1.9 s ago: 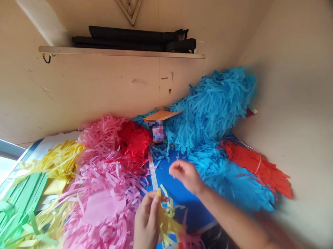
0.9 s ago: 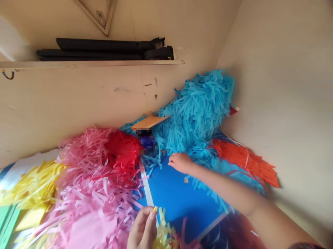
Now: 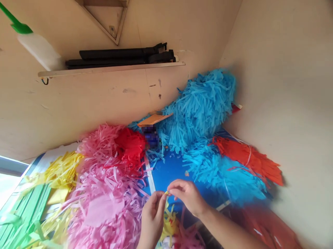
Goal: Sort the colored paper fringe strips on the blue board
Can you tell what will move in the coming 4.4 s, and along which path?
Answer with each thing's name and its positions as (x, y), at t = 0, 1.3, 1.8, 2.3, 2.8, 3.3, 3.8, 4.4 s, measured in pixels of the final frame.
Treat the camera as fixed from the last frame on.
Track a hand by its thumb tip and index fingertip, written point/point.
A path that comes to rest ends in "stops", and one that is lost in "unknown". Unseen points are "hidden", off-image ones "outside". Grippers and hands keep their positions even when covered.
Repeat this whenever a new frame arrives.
yellow paper fringe tassel: (170, 221) (174, 225) (174, 225) (174, 220) (178, 216) (178, 210) (179, 205) (169, 225)
thin white tie strip: hidden hidden hidden hidden hidden hidden (218, 134) (174, 204)
left hand: (167, 195)/(167, 200) (172, 200)/(175, 202) (175, 201)/(174, 198) (174, 201)/(172, 202) (178, 204)/(176, 202) unknown
right hand: (168, 191)/(167, 191) (177, 194)/(175, 192) (176, 195)/(175, 201) (178, 196)/(176, 199) (179, 195)/(175, 198) (229, 131)/(229, 130) (223, 138)/(217, 138) (177, 204)/(179, 215)

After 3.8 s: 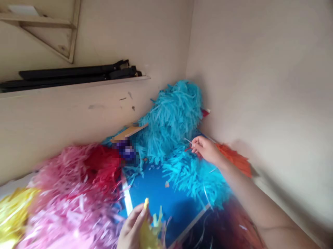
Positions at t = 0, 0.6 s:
yellow paper fringe tassel: (151, 230) outside
thin white tie strip: (189, 141) (146, 230)
left hand: (146, 211)/(148, 210) (136, 229)/(137, 230)
right hand: (193, 145)/(190, 145) (148, 229)/(151, 242)

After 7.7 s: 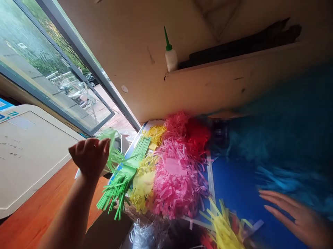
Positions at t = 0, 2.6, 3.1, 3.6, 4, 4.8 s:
light green paper fringe sheet: (110, 149) (265, 196) (242, 173) (240, 177) (251, 190) (243, 182)
left hand: (107, 141)/(106, 144) (238, 169)/(244, 171) (223, 169)/(233, 163) (202, 170)/(201, 160) (238, 190)/(236, 172) (233, 188)/(244, 177)
right hand: (259, 202)/(251, 193) (289, 181)/(282, 181) (238, 192)/(230, 178) (278, 192)/(260, 180) (249, 195)/(242, 187) (257, 184)/(243, 179)

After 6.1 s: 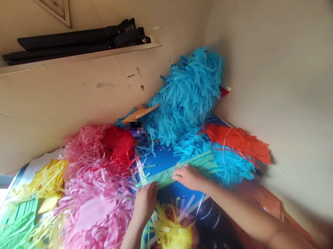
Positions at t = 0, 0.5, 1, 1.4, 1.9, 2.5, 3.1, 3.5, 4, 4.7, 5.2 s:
light green paper fringe sheet: (166, 178) (166, 178) (166, 178) (166, 177) (169, 176) (167, 175) (166, 172) (166, 173) (165, 173) (168, 170) (166, 173)
left hand: (155, 186)/(159, 184) (157, 179)/(155, 185) (157, 178)/(155, 185) (157, 177)/(156, 175) (160, 187)/(165, 181) (162, 186)/(164, 181) (158, 180)/(161, 180) (157, 176)/(157, 180) (157, 175)/(155, 181) (158, 176)/(161, 175) (161, 178)/(162, 178)
right hand: (174, 176)/(174, 179) (173, 172)/(175, 173) (173, 171)/(176, 172) (172, 172)/(174, 170) (176, 180)/(177, 185) (175, 178)/(175, 179) (174, 172)/(175, 174) (172, 167)/(177, 168) (172, 166)/(177, 167) (172, 166)/(174, 162) (170, 170)/(171, 170)

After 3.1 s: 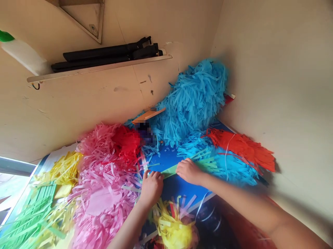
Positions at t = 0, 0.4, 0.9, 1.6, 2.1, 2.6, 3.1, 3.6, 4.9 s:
right hand: (177, 172)/(178, 174) (175, 167)/(180, 168) (175, 167)/(180, 168) (176, 166)/(177, 163) (173, 169)/(175, 170) (174, 167)/(174, 169) (169, 172)/(170, 173) (177, 167)/(179, 169) (173, 167)/(175, 169)

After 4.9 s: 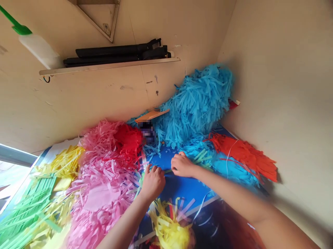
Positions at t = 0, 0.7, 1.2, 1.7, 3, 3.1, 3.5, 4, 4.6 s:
light green paper fringe sheet: (168, 172) (168, 175) (168, 176) (172, 173) (175, 205) (172, 205) (164, 206) (155, 200) (158, 203)
left hand: (163, 174)/(164, 176) (159, 178)/(162, 179) (159, 177)/(159, 181) (162, 177)/(168, 176) (159, 186)/(162, 186) (158, 186)/(161, 185) (158, 190)/(162, 185) (143, 178)/(146, 182) (155, 180)/(157, 181)
right hand: (173, 168)/(175, 170) (174, 172)/(176, 175) (178, 171)/(180, 172) (178, 170)/(178, 171) (162, 188)/(165, 188) (160, 186)/(164, 186) (157, 186)/(163, 185) (168, 151)/(168, 149) (162, 172)/(159, 173)

